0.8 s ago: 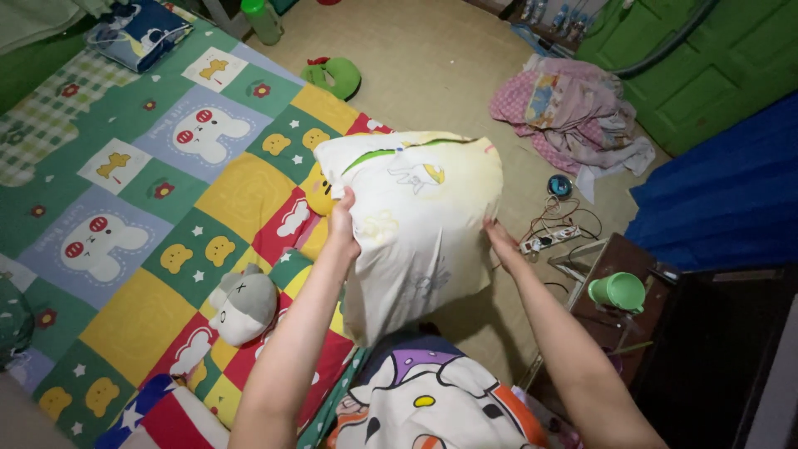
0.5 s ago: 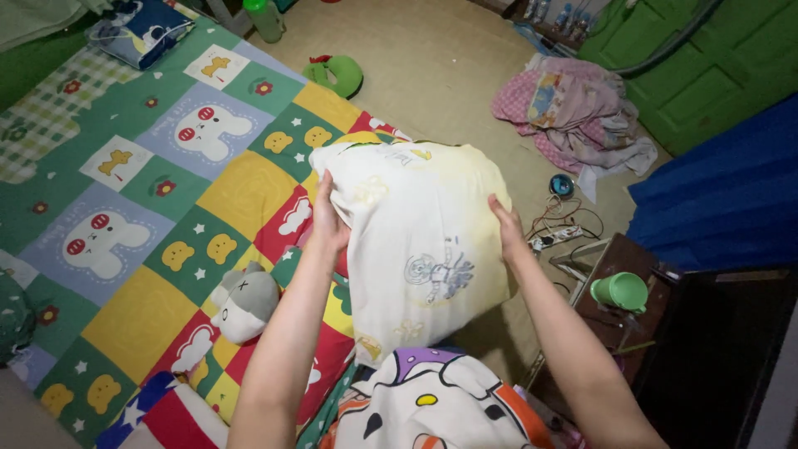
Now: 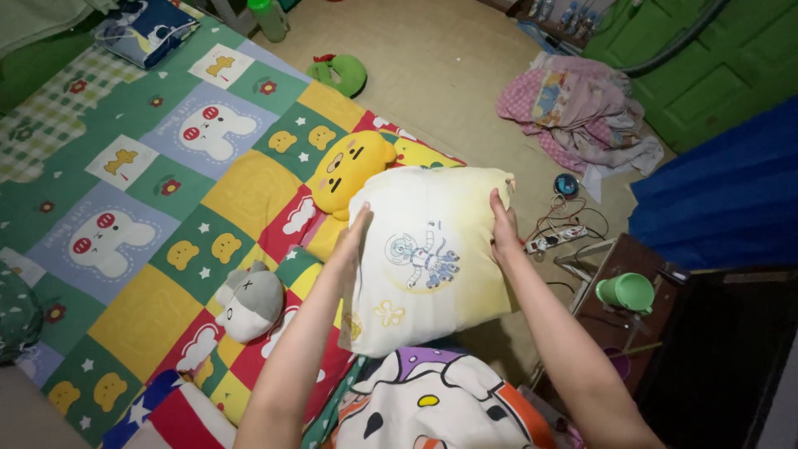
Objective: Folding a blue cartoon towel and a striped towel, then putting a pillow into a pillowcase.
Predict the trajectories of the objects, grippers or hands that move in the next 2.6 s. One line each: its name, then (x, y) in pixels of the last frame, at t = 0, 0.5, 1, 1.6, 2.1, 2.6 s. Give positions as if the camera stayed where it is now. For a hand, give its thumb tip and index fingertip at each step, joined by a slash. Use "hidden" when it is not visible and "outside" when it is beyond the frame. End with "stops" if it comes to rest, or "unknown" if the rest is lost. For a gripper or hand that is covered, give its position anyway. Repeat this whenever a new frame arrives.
pillow in white and yellow cartoon pillowcase: (428, 258) (432, 265) (410, 259) (407, 269) (407, 263) (405, 262)
left hand: (374, 197)/(356, 220) (370, 200)/(371, 216) (383, 204)/(385, 215) (368, 208)/(371, 218) (359, 194)/(368, 201) (349, 203)/(368, 204)
right hand: (495, 190)/(496, 202) (508, 201)/(493, 209) (417, 195)/(419, 168) (483, 246)/(492, 241) (401, 222)/(399, 193) (450, 221)/(456, 200)

